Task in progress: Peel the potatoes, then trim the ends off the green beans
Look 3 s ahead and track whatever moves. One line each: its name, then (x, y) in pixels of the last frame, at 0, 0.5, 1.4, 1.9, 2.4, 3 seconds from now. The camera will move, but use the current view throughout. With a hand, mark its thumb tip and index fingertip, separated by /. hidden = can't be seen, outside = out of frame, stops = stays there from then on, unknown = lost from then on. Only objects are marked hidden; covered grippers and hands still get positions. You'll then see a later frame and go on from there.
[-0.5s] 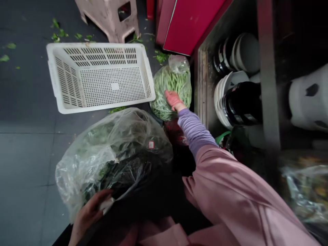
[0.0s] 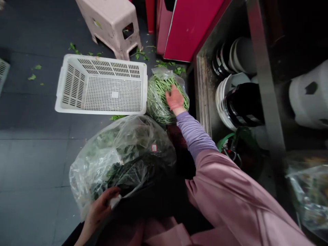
small bag of dark green vegetables: (141, 174) (152, 172) (182, 145) (181, 143) (179, 140) (178, 139)
right hand: (168, 91)/(168, 88) (144, 153)/(135, 148) (192, 150)/(191, 155) unknown

